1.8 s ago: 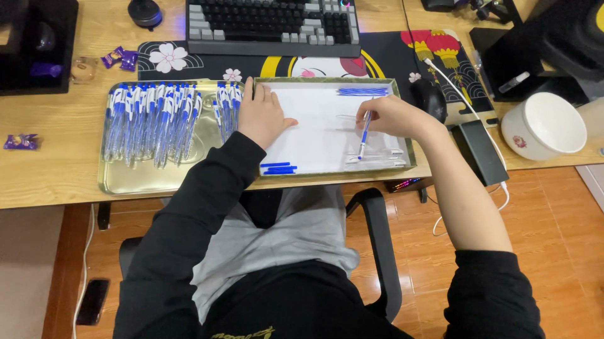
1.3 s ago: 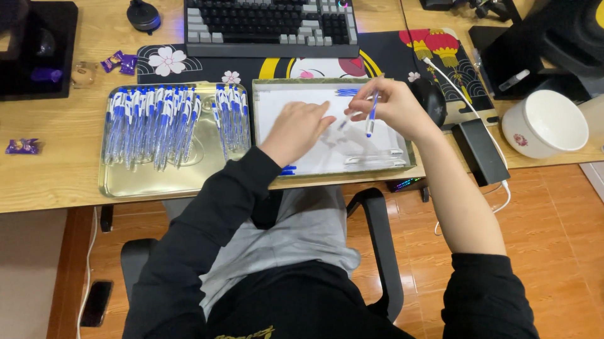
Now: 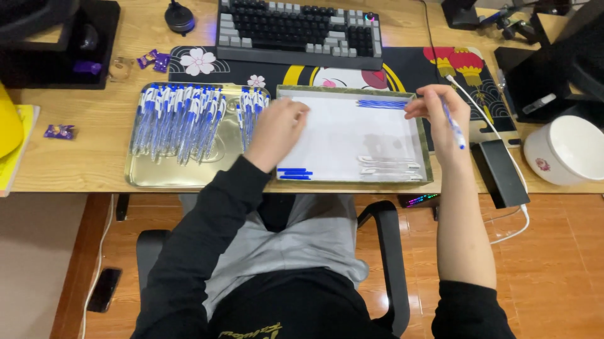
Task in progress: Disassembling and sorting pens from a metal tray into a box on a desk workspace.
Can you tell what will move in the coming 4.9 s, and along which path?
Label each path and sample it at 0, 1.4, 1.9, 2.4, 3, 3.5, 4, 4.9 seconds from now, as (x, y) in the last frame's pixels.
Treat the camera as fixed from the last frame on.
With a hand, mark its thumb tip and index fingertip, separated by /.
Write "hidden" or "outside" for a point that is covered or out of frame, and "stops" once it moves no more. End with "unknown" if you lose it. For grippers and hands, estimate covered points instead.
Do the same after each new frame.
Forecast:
blue and white ballpoint pen: (453, 123) (333, 233) (344, 227) (337, 220) (350, 222) (364, 203) (351, 206) (315, 169)
clear pen barrel with white clip: hidden (274, 194) (294, 175) (298, 177) (303, 182) (298, 185) (293, 188) (264, 199)
blue pen plunger: hidden (255, 178) (267, 171) (267, 180) (284, 178) (300, 176) (298, 175) (284, 156)
left hand: (302, 116)/(307, 113) (270, 190)/(269, 177) (282, 167)/(282, 168) (285, 176)/(283, 175) (304, 185)/(292, 180) (304, 186)/(298, 179) (293, 187)/(297, 179) (259, 176)/(270, 177)
right hand: (429, 88)/(417, 92) (285, 210)/(281, 200) (304, 192)/(308, 184) (298, 187)/(302, 180) (297, 185)/(293, 178) (302, 167)/(302, 167) (293, 180)/(293, 178) (281, 149)/(279, 142)

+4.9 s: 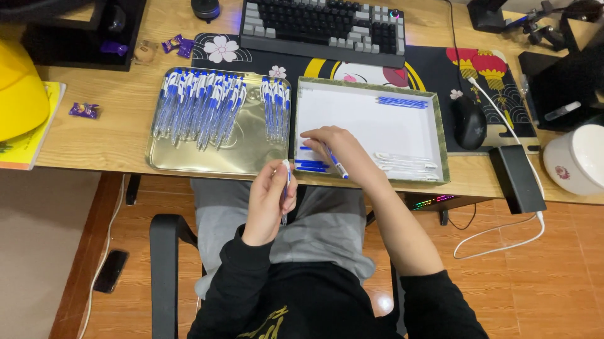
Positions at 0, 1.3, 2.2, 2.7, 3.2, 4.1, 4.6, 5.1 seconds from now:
blue and white ballpoint pen: (336, 162) (350, 189) (374, 160) (371, 158) (321, 83) (330, 123) (393, 136) (410, 128)
clear pen barrel with white clip: (285, 188) (304, 162) (332, 105) (327, 113) (308, 79) hidden hidden hidden
blue pen plunger: (307, 148) (310, 160) stops
blue ink refill: hidden hidden (316, 153) (309, 145) (287, 143) (280, 133) (392, 107) (402, 106)
left hand: (282, 166)/(293, 167) (270, 163)/(276, 151) (310, 175)/(312, 167) (302, 168)/(304, 161) (286, 164)/(289, 161) (285, 163)/(289, 159) (280, 170)/(290, 164) (285, 179)/(293, 176)
right hand: (304, 140)/(301, 134) (308, 150)/(296, 137) (320, 117)/(308, 112) (312, 120)/(312, 121) (312, 87)/(317, 90) (286, 101)/(281, 107) (404, 113)/(400, 114) (409, 112)/(412, 104)

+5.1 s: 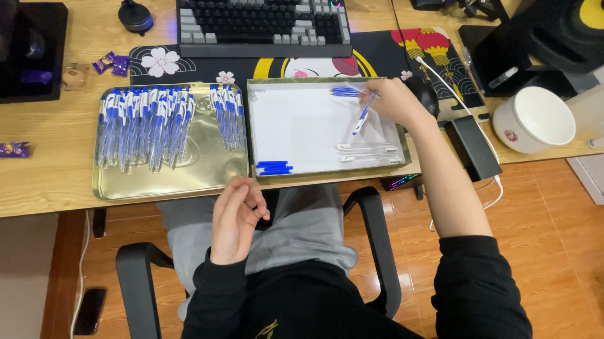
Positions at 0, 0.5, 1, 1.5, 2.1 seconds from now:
blue and white ballpoint pen: (363, 115) (378, 148) (383, 129) (423, 108) (415, 101)
blue and white ballpoint pen: (186, 127) (186, 127) (186, 127) (195, 125) (200, 127)
left hand: (244, 188)/(252, 182) (243, 188)/(251, 183) (191, 141)/(195, 134) (193, 148)/(191, 135) (199, 146)/(193, 140)
right hand: (359, 99)/(361, 91) (370, 143)/(362, 135) (364, 118)/(359, 112) (414, 77)/(406, 79) (413, 81)/(413, 76)

